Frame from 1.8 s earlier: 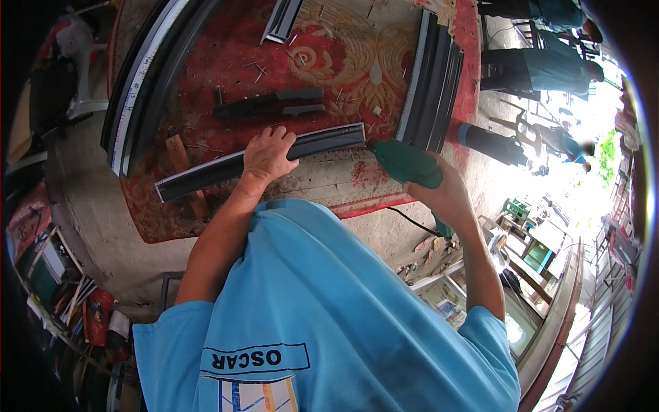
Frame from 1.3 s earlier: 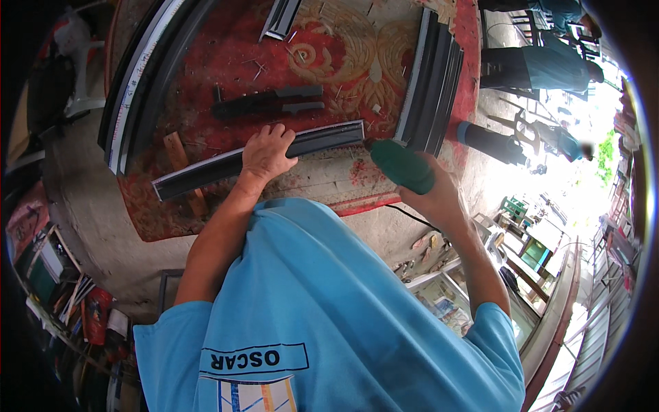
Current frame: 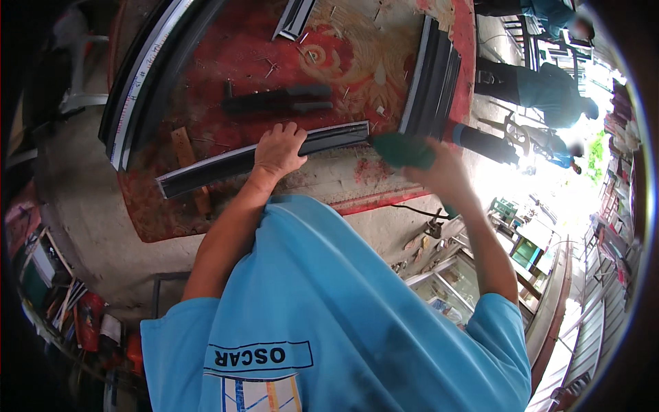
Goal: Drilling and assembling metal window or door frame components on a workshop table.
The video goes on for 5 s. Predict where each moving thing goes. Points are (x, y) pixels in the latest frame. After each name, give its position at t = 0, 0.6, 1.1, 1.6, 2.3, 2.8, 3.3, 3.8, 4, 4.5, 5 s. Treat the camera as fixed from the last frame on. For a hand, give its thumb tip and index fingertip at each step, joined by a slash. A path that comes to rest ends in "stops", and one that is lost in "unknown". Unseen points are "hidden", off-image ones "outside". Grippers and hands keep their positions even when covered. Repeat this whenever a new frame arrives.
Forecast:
green corded electric drill: (406, 152) (426, 176) (412, 218) (408, 204) (411, 178) (421, 157) stops
dark grey aluminium frame profile: (265, 154) (264, 147) (242, 74) (270, 131) (264, 142) stops
left hand: (302, 155)/(299, 136) (297, 150)/(293, 131) outside (227, 133)/(244, 130) (301, 157)/(290, 127) (296, 146)/(293, 125) stops
right hand: (408, 168)/(414, 135) (424, 187)/(429, 175) (411, 227)/(415, 214) (408, 217)/(414, 201) (411, 199)/(422, 175) (420, 174)/(428, 152) stops

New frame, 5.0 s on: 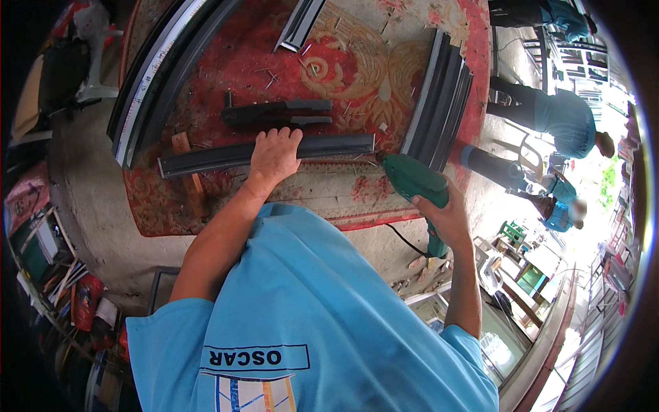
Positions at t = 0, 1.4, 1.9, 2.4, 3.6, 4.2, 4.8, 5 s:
green corded electric drill: (418, 180) (412, 185) (424, 170) (425, 172) (420, 166) (424, 156) (425, 145) (425, 143)
right hand: (416, 199)/(425, 178) (413, 209)/(423, 172) (427, 182)/(430, 172) (422, 196)/(434, 169) (419, 186)/(431, 160) (427, 177)/(434, 153) (434, 164)/(440, 147) (435, 161)/(441, 144)

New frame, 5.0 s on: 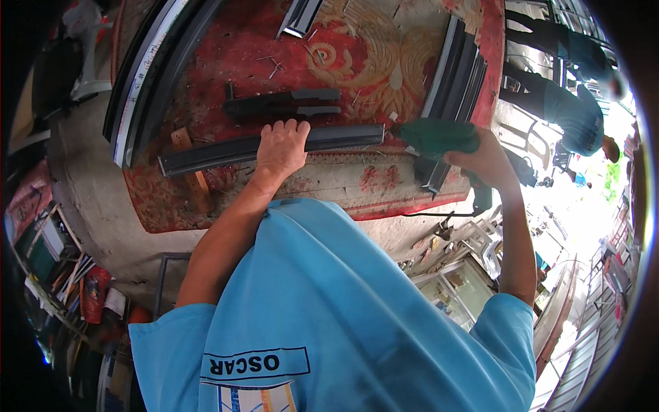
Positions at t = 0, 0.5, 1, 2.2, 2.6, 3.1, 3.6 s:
green corded electric drill: (439, 138) (439, 144) (418, 162) (371, 160) (371, 158) (372, 161) (368, 163)
dark grey aluminium frame profile: (272, 145) (274, 144) (272, 141) (247, 155) (185, 203) (173, 48) (176, 40)
left hand: (302, 150)/(301, 132) (301, 150)/(301, 130) (302, 149)/(300, 128) (264, 187)/(239, 147) (216, 220)/(196, 190) (190, 60)/(164, 34) (275, 21)/outside
right hand: (448, 159)/(454, 140) (446, 164)/(450, 141) (427, 189)/(433, 148) (358, 186)/(377, 167) (354, 181)/(376, 162) (355, 186)/(379, 164) (343, 187)/(376, 167)

